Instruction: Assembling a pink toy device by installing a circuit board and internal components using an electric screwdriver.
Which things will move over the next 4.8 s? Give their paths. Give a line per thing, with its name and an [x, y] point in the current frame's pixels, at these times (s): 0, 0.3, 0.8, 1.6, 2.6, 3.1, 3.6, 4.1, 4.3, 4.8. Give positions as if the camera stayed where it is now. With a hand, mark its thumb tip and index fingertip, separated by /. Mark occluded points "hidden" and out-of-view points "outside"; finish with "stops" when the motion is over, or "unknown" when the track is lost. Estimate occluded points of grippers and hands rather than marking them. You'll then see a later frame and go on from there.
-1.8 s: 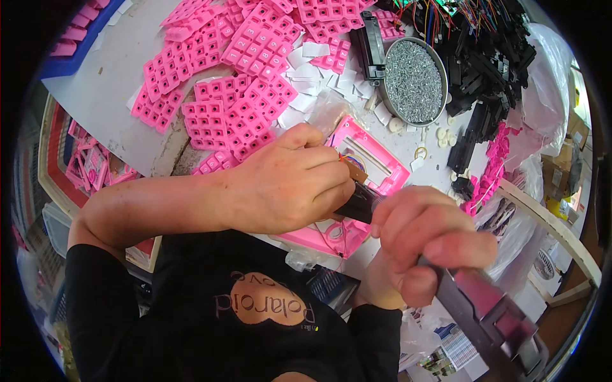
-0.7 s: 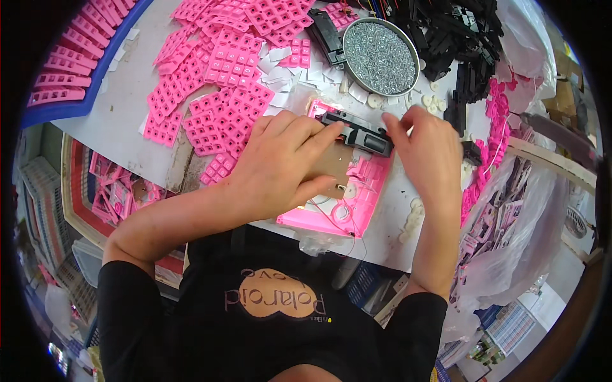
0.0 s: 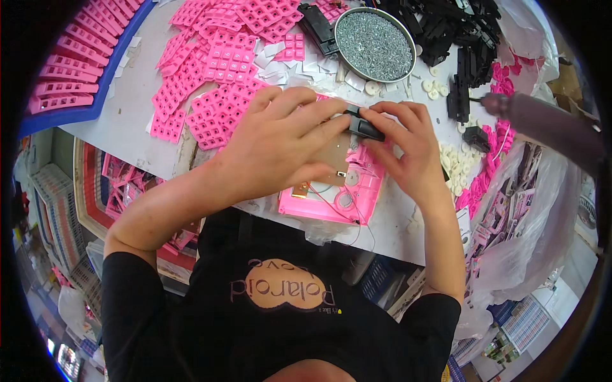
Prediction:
gray electric screwdriver: [553, 128] [531, 159] [539, 132] [532, 206] [524, 101] [563, 133] stops
pink toy panel with circuit board: [339, 167] [339, 167] [339, 167] [339, 167] [337, 166] [155, 191] [122, 193] hidden hidden hidden
black plastic motor mechanism: [356, 124] [351, 118] [351, 118] [351, 118] [360, 122] [115, 159] [104, 191] hidden hidden hidden
dark pink round knob: hidden hidden hidden hidden hidden hidden [480, 120] [456, 175] [368, 189] [351, 177]
left hand: [321, 159]/[339, 126] [370, 55]/[367, 42] [385, 52]/[378, 49] [364, 144]/[371, 137] [351, 134]/[353, 114] [118, 188]/[114, 115] [116, 203]/[112, 193] [300, 239]/[313, 189] [366, 214]/[369, 188] [334, 202]/[347, 170]
right hand: [376, 141]/[368, 110] [562, 158]/[526, 38] [497, 93]/[496, 59] [519, 202]/[532, 133] [454, 75]/[453, 50] [487, 179]/[491, 171] [484, 127]/[484, 116] [473, 168]/[458, 163] [376, 196]/[380, 193] [363, 175]/[370, 173]

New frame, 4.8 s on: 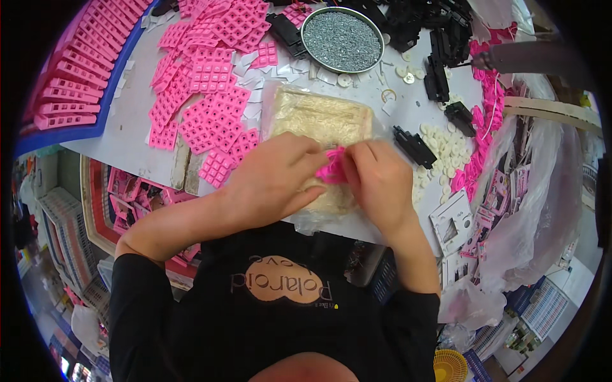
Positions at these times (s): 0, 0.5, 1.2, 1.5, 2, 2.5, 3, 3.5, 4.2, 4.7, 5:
pink toy front panel: hidden hidden hidden outside [316, 151] [286, 140] [314, 157] [318, 148] [332, 149] stops
Hello Kitty printed card: [453, 222] [453, 222] [453, 222] [453, 222] [453, 222] [453, 222] [475, 219] [326, 186] [286, 156] [288, 165] [290, 164]
left hand: [318, 192]/[326, 159] [234, 109]/[251, 49] unknown
right hand: [345, 164]/[351, 160] [359, 159]/[365, 145] [362, 180]/[363, 175] [321, 175]/[325, 109] [370, 180]/[355, 151] [476, 210]/[482, 197] [478, 246]/[484, 237] [374, 178]/[432, 123] [353, 189]/[355, 138] [345, 193]/[346, 142] [329, 197]/[343, 142]

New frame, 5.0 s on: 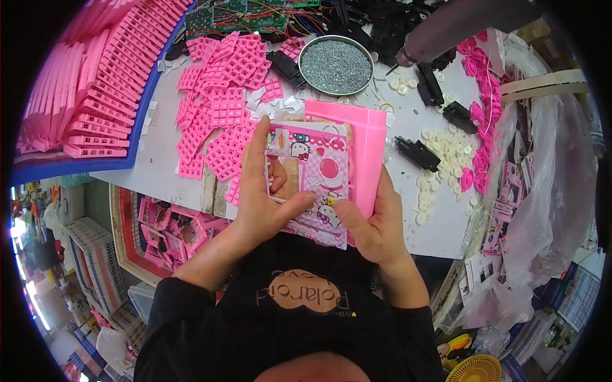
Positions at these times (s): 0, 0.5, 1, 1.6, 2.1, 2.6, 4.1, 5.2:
pink toy front panel: [335, 167] [326, 176] [308, 159] [297, 151] [308, 153] [329, 130] [324, 170] [327, 167]
Hello Kitty printed card: [306, 183] [312, 188] [301, 169] [292, 162] [297, 161] [322, 138] hidden hidden
left hand: [309, 197]/[262, 124] [312, 193]/[270, 127] [247, 127]/[263, 114] [233, 122]/[257, 114] [226, 100]/[266, 109] [253, 137]/[269, 155] [309, 219]/[328, 181] [347, 215]/[349, 211]
right hand: [336, 204]/[345, 156] [337, 203]/[331, 152] [336, 229]/[335, 168] [337, 207]/[339, 173] [324, 217]/[331, 185] [338, 202]/[343, 167] [381, 178]/[389, 147] [367, 198]/[365, 190]

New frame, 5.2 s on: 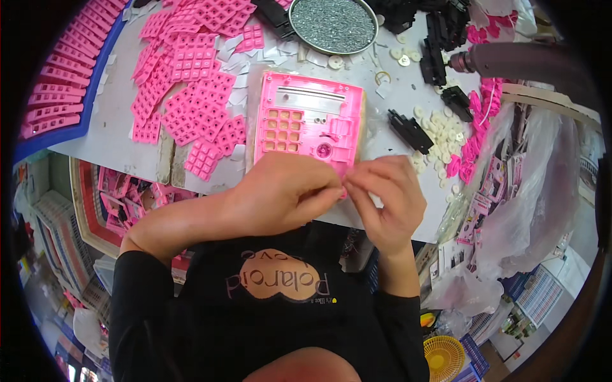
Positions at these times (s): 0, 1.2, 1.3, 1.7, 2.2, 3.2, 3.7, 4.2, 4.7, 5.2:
gray electric screwdriver: [526, 61] [526, 61] [526, 61] [525, 82] [473, 200] [439, 184] [520, 169] [523, 28] stops
pink button keypad: hidden hidden hidden hidden hidden hidden hidden [207, 134] [248, 197] [288, 131]
left hand: [328, 194]/[331, 190] [299, 155]/[305, 133] [313, 62]/[309, 54] [324, 15]/[314, 16] [321, 174]/[322, 170] [312, 178]/[314, 166] [253, 140]/[250, 106] [202, 141]/[204, 133] [268, 212]/[267, 166] [225, 150]/[209, 94]
right hand: [353, 176]/[354, 169] [343, 147]/[361, 132] [422, 140]/[455, 133] [524, 66]/[502, 29] [460, 250]/[472, 183] [349, 169]/[371, 140] [503, 172]/[502, 116] [481, 145]/[537, 167] [274, 202]/[259, 185] [302, 128]/[312, 108]

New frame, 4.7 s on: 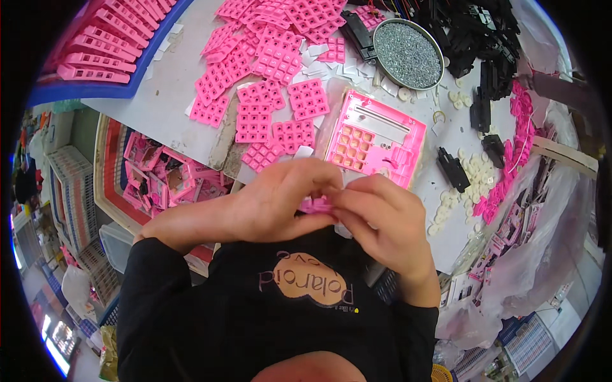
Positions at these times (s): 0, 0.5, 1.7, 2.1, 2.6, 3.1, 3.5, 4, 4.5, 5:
pink button keypad: [316, 203] [354, 149] [347, 148] stops
brown-backed circuit board with wires: hidden hidden outside outside [357, 140] [317, 122] [310, 117] [313, 130] [317, 135] [343, 224]
left hand: [325, 220]/[342, 179] [298, 153]/[296, 95] outside outside [321, 175]/[315, 112] [311, 136]/[330, 127] [303, 133]/[324, 121] [313, 153]/[348, 128] [315, 160]/[334, 149] [330, 234]/[343, 223]
right hand: [338, 212]/[335, 195] [368, 148]/[381, 133] [314, 206]/[346, 139] [318, 205]/[348, 133] [389, 148]/[385, 129] [422, 135]/[396, 125] [417, 135]/[400, 136] [358, 128]/[354, 141] [374, 189]/[365, 173] [415, 286]/[454, 248]

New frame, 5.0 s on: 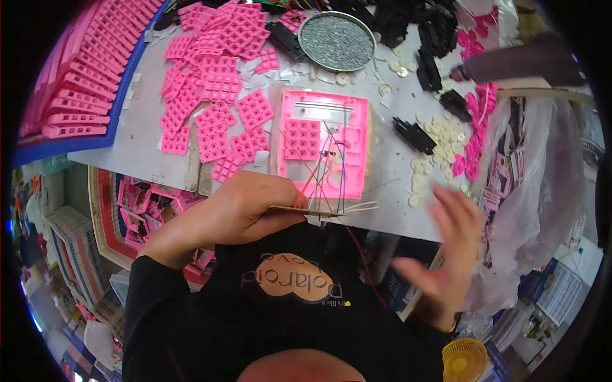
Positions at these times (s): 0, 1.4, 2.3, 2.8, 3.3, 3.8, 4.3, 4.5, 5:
gray electric screwdriver: [521, 63] [521, 63] [521, 63] [521, 63] [521, 63] [521, 63] [521, 63] [521, 63] [473, 99]
brown-backed circuit board with wires: [306, 211] [321, 142] [315, 141] [312, 135] [313, 136] [309, 142] [310, 142] [310, 131] [317, 141]
left hand: [297, 223]/[305, 209] [280, 236]/[292, 190] [293, 188]/[296, 156] [297, 201]/[303, 155] [293, 198]/[303, 160] [358, 45]/[357, 41] [340, 76]/[335, 70] [306, 162]/[307, 148] [307, 166]/[304, 162]
right hand: [398, 258]/[427, 209] [322, 135]/[314, 119] [321, 129]/[323, 99] [316, 180]/[315, 142] [311, 185]/[313, 147] [310, 183]/[313, 150] [316, 183]/[314, 147] [324, 181]/[317, 147] [463, 94]/[441, 58]

